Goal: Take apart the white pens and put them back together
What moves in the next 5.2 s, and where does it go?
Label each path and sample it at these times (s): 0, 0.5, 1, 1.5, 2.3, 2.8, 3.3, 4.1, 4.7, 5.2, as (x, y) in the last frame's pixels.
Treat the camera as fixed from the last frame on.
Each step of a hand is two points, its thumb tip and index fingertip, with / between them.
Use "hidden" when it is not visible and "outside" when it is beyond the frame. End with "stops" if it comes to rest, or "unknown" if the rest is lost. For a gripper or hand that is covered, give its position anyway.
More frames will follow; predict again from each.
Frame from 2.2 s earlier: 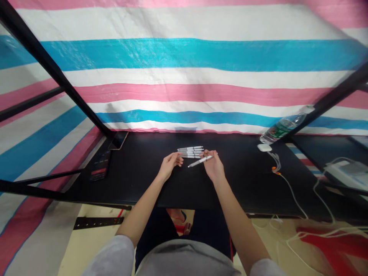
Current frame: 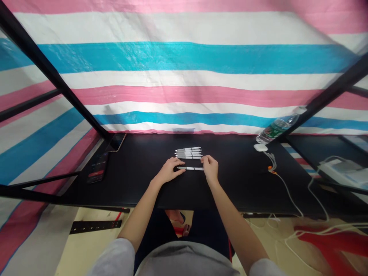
left hand: (184, 169)/(185, 164) (127, 147)/(120, 142) (120, 148)/(114, 144) (121, 148)/(115, 144) (121, 150)/(116, 145) (122, 151)/(117, 145) (124, 149)/(122, 144) (180, 158)/(182, 155) (179, 153)/(178, 159) (180, 154)/(181, 153)
right hand: (204, 158)/(201, 161) (204, 158)/(200, 161) (208, 151)/(204, 152) (209, 152)/(206, 153) (204, 154)/(201, 154) (198, 157)/(199, 157) (197, 158)/(197, 158) (198, 155)/(197, 156) (199, 153)/(198, 153) (195, 156)/(193, 154)

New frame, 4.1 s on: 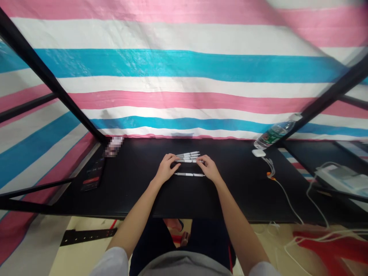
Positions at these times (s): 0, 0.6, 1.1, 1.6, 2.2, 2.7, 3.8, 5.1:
white pen with gray grip: (189, 161) (190, 160) (190, 161) (190, 161) (188, 162) (189, 162) (187, 159) (208, 157)
left hand: (180, 163)/(182, 160) (178, 158)/(178, 164) (180, 159)/(181, 158) (181, 161)/(182, 159) (180, 161)/(180, 165) (179, 160)/(179, 164) (179, 158)/(178, 154) (171, 153)/(170, 154)
right hand: (197, 160)/(196, 161) (198, 159)/(197, 158) (195, 162)/(193, 159) (196, 163)/(193, 163) (193, 164)/(189, 161) (194, 164)/(190, 162) (196, 164)/(188, 158) (212, 152)/(206, 151)

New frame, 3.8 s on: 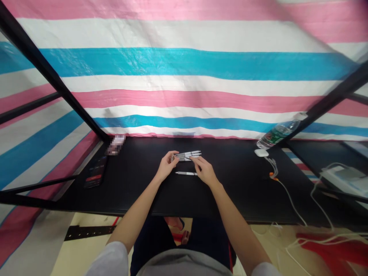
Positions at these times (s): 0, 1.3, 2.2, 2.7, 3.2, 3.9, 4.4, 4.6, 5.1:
white pen with gray grip: (187, 159) (209, 157) (209, 157) (206, 155) (195, 161) stops
left hand: (179, 157)/(179, 153) (171, 152)/(171, 153) (172, 153)/(172, 154) (173, 153)/(172, 154) (180, 160)/(182, 159) (174, 153)/(173, 159) (178, 157)/(178, 157) stops
right hand: (196, 163)/(188, 157) (213, 151)/(207, 150) (208, 154)/(209, 152) (204, 155)/(204, 155) (194, 164)/(191, 160) stops

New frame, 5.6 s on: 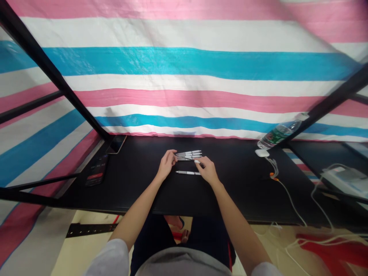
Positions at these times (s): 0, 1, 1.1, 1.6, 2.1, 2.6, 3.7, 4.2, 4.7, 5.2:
white pen with gray grip: (197, 162) (202, 158) (202, 158) (199, 160) (195, 163) (207, 154) (191, 161) stops
gray pen grip section: hidden (172, 152) (173, 152) (178, 155) (184, 163) (177, 155) hidden hidden hidden hidden
left hand: (175, 154)/(177, 153) (172, 151)/(172, 153) (174, 152)/(174, 152) (178, 157)/(178, 155) (184, 163)/(184, 161) (177, 155)/(178, 155) (183, 162)/(184, 160) stops
right hand: (196, 161)/(192, 160) (201, 158)/(197, 157) (201, 158)/(197, 157) (198, 160)/(194, 159) (195, 163)/(190, 161) (204, 155)/(204, 154) (195, 163)/(191, 161) (195, 162)/(192, 160) (197, 158)/(196, 160) (198, 158)/(196, 161)

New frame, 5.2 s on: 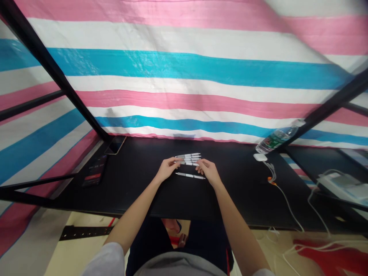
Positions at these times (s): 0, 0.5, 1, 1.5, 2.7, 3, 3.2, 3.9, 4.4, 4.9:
white pen with gray grip: (190, 163) (190, 163) (190, 163) (191, 162) (191, 162) (193, 161) (205, 162) (212, 162) (207, 162) (195, 165)
right hand: (197, 160)/(196, 163) (198, 159)/(197, 163) (199, 159)/(197, 162) (199, 159)/(198, 161) (201, 158)/(198, 162) (202, 159)/(199, 158) (213, 154)/(211, 157) (229, 156)/(226, 163) (226, 154)/(220, 163) (205, 157)/(202, 159)

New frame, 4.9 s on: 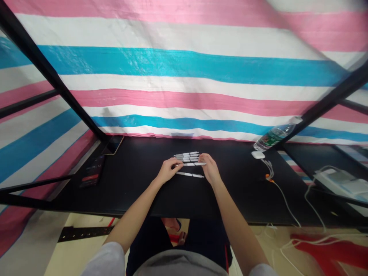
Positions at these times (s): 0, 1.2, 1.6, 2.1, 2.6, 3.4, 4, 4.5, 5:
white pen with gray grip: (194, 164) (191, 171) (188, 172) stops
left hand: (184, 165)/(184, 166) (183, 168)/(185, 163) (178, 163)/(179, 152) (182, 160)/(184, 153) (176, 162)/(177, 159) (179, 161)/(182, 160) (178, 158)/(177, 164) (182, 162)/(184, 161) (182, 162)/(183, 161)
right hand: (203, 156)/(200, 158) (202, 161)/(199, 159) (200, 161)/(195, 160) (200, 162)/(195, 160) (204, 161)/(200, 159) (203, 156)/(201, 155) (196, 161)/(193, 160) (197, 164)/(195, 164) (192, 164)/(189, 163)

